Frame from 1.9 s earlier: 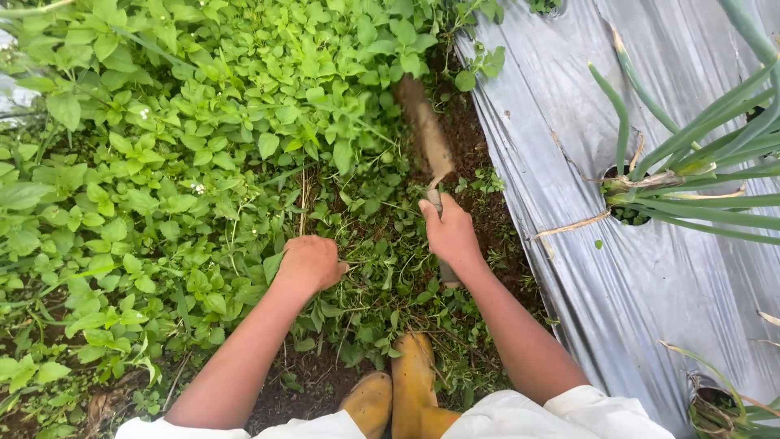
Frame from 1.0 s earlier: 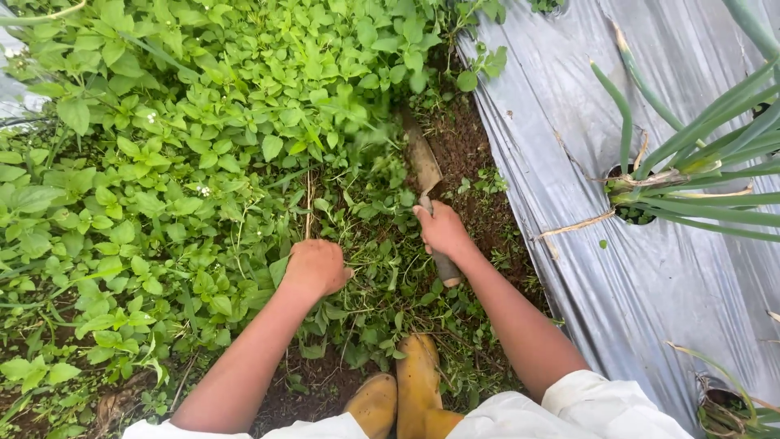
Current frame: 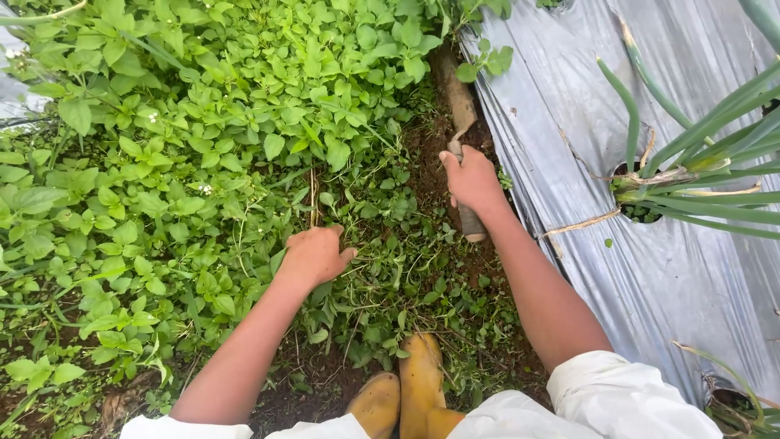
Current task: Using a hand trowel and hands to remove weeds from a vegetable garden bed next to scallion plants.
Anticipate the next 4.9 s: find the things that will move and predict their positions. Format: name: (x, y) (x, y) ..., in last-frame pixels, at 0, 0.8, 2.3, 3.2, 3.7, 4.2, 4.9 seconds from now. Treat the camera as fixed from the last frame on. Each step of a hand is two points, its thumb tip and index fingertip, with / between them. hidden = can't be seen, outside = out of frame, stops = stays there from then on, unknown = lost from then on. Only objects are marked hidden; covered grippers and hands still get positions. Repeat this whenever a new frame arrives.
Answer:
hand trowel with rectangular blade: (462, 128) (471, 117) (472, 95) (474, 85) (471, 90) (460, 98) (433, 143)
left hand: (355, 254)/(337, 239) (331, 167)/(328, 155) (330, 187)/(328, 184) (333, 190)/(331, 188) stops
right hand: (448, 155)/(460, 156) (449, 149)/(463, 144) (454, 118)/(463, 127) (452, 112)/(464, 120) (456, 113)/(469, 120) (437, 128)/(448, 129) (427, 165)/(427, 168)

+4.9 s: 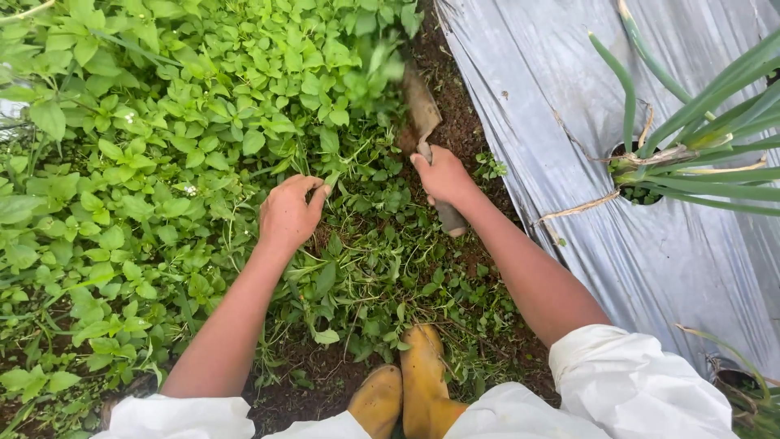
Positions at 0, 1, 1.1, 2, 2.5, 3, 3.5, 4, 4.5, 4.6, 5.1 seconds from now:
hand trowel with rectangular blade: (425, 134) (442, 132) (451, 127) (447, 140) (432, 141) (415, 173) (430, 161) (428, 169) (419, 174) stops
handful of broad-leaved weeds: hidden hidden hidden hidden hidden hidden hidden hidden hidden (292, 219) (294, 238)
left hand: (325, 189)/(322, 186) (328, 190)/(325, 189) (328, 191)/(325, 189) (327, 195)/(326, 194) (327, 196)/(327, 194) (324, 197)/(323, 194) (311, 194)/(307, 191) (316, 216)/(300, 191) (317, 233)/(306, 218) (312, 235)/(308, 226) (308, 248)/(298, 260)
right hand: (419, 157)/(420, 160) (436, 155)/(447, 158) (435, 158)/(442, 159) (432, 171)/(445, 168) (421, 172)/(438, 169) (408, 195)/(413, 196) (421, 193)/(421, 197) (419, 197)/(431, 197) (412, 200)/(410, 206) (413, 198)/(417, 196) (411, 203)/(419, 202)

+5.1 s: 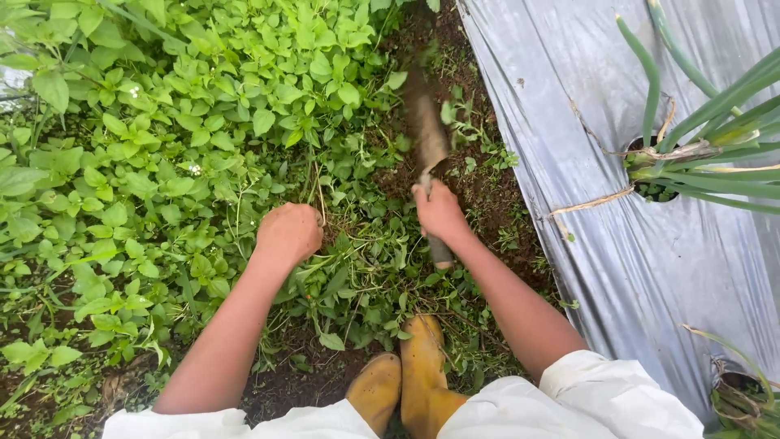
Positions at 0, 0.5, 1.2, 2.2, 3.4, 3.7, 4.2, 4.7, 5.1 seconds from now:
hand trowel with rectangular blade: (430, 161) (423, 164) (471, 153) (453, 193) (468, 245) (456, 247) (491, 227) (461, 238) (457, 224)
handful of broad-leaved weeds: (299, 222) (312, 304) (321, 329) stops
left hand: (313, 233)/(303, 245) (331, 271)/(319, 272) (302, 213)/(272, 176) (299, 232)/(280, 214) (298, 233)/(278, 219) (295, 231)/(278, 218) (286, 221)/(275, 211) (284, 224)/(275, 215) (286, 227)/(277, 220)
right hand: (418, 190)/(426, 190) (421, 196)/(417, 194) (451, 191)/(444, 199) (434, 222)/(435, 225) (458, 275)/(457, 286) (449, 276)/(448, 284) (467, 250)/(465, 258) (459, 265)/(457, 266) (458, 250)/(442, 263)

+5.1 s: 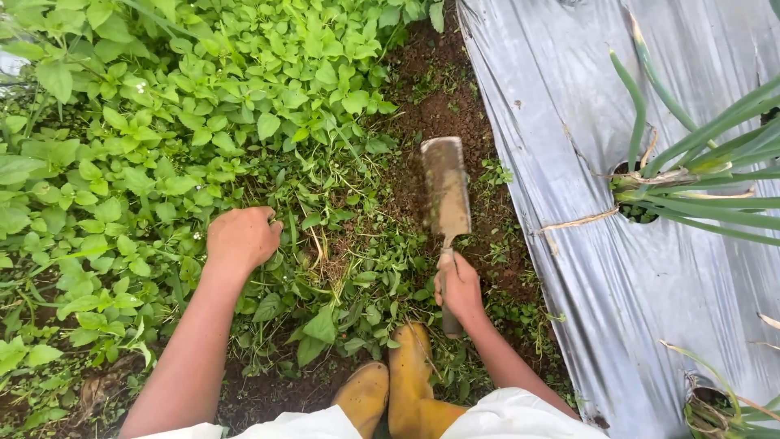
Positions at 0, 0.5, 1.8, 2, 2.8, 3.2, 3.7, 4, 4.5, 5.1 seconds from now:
hand trowel with rectangular blade: (450, 232) (415, 232) (392, 230) (406, 226) (397, 205) (419, 187) (424, 181) (417, 203) (394, 228) (399, 210)
left hand: (280, 228)/(271, 220) (287, 229)/(283, 220) (296, 249)/(270, 243) (281, 244)/(255, 239) (339, 275)/(325, 239) (335, 278)/(319, 251) (337, 276)/(317, 254) (338, 277)/(316, 260) (340, 287)/(313, 285) (321, 202)/(264, 171)
right hand: (450, 258)/(434, 269) (416, 251)/(407, 269) (395, 249)/(390, 266) (415, 247)/(405, 264) (405, 224)/(400, 246) (422, 209)/(413, 222) (418, 206)/(407, 216) (414, 226)/(399, 236) (404, 249)/(396, 259) (406, 231)/(400, 250)

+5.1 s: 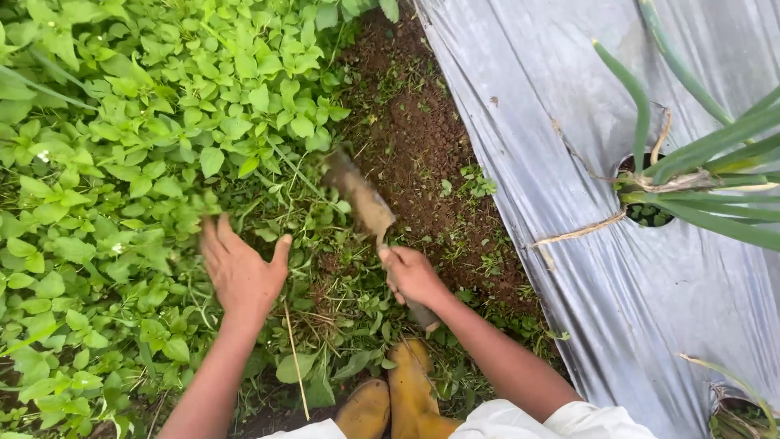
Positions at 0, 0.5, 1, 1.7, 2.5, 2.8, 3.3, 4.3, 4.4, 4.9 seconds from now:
hand trowel with rectangular blade: (379, 229) (373, 227) (376, 185) (357, 171) (299, 236) (216, 242) outside outside (35, 370) (43, 355)
left hand: (288, 238)/(221, 213) (302, 250)/(268, 253) (310, 246)/(297, 260) (291, 256)/(275, 234) (283, 270)/(273, 267) (236, 285)/(264, 276) outside (89, 393)/(93, 395) (115, 382)/(113, 375) (128, 364)/(118, 356)
right hand: (389, 252)/(385, 272) (379, 251)/(373, 268) (390, 202)/(376, 216) (367, 179)/(361, 202) (320, 249)/(324, 275) (248, 247)/(254, 278) (123, 236)/(132, 239) (227, 178)/(222, 167) (216, 166)/(228, 167) (192, 162)/(151, 108)

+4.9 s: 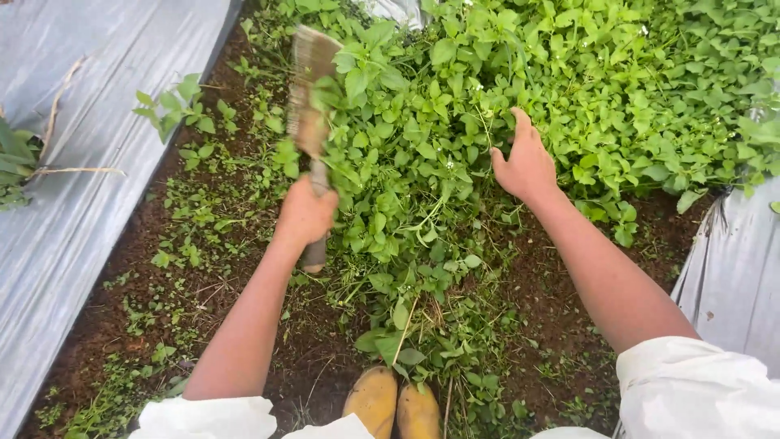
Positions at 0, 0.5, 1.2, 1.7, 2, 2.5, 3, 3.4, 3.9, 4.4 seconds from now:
hand trowel with rectangular blade: (312, 146) (314, 156) (213, 28) (264, 79) (298, 95) (312, 121) (324, 123) (299, 131) (326, 150) (340, 170)
left hand: (333, 198)/(322, 188) (345, 208)/(322, 196) (230, 63)/(214, 62) (278, 109)/(261, 112) (307, 124)/(296, 126) (323, 156)/(309, 154) (333, 163)/(320, 158) (320, 170)/(307, 164) (339, 190)/(332, 188) (351, 206)/(345, 205)
right hand: (496, 152)/(515, 112) (454, 151)/(473, 109) (467, 163)/(484, 128) (459, 158)/(476, 125) (457, 153)/(474, 120) (459, 153)/(477, 119) (458, 153)/(474, 119) (462, 157)/(480, 125) (469, 156)/(485, 124) (476, 157)/(496, 130)

